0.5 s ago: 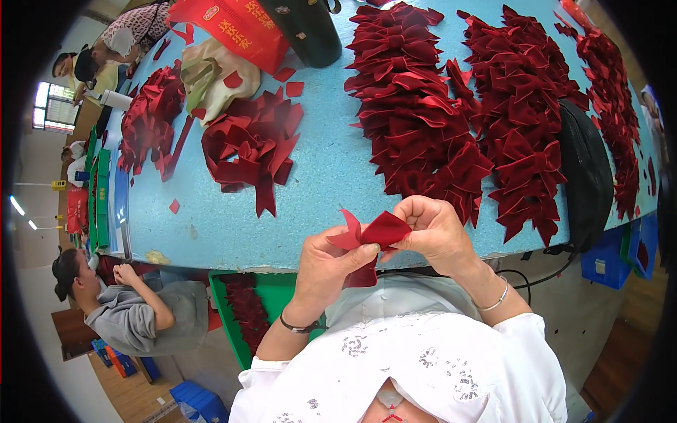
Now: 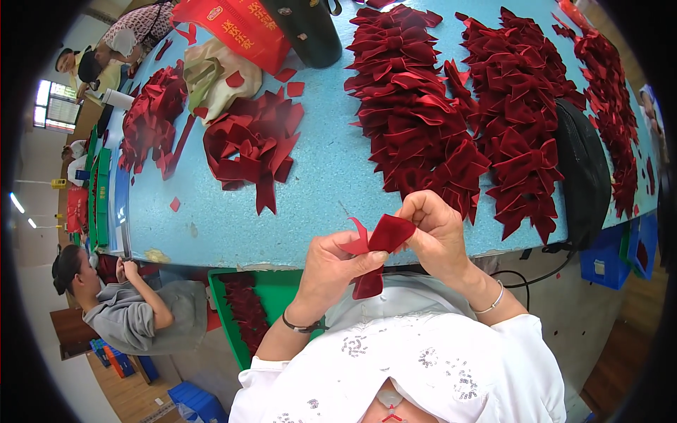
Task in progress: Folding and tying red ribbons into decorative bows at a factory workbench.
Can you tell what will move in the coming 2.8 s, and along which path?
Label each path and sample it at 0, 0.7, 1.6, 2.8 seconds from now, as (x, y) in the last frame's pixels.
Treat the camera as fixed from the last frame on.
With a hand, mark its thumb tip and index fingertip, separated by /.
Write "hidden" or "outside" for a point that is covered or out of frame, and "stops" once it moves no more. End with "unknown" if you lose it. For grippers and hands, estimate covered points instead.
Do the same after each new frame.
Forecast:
red velvet ribbon bow: (373, 246) (371, 246) (375, 229) (376, 245)
left hand: (382, 255)/(382, 241) (376, 247)/(379, 241) (381, 236)/(373, 224) (377, 255)/(377, 246)
right hand: (394, 223)/(401, 218) (394, 235)/(392, 216) (388, 236)/(391, 216) (376, 209)/(372, 214)

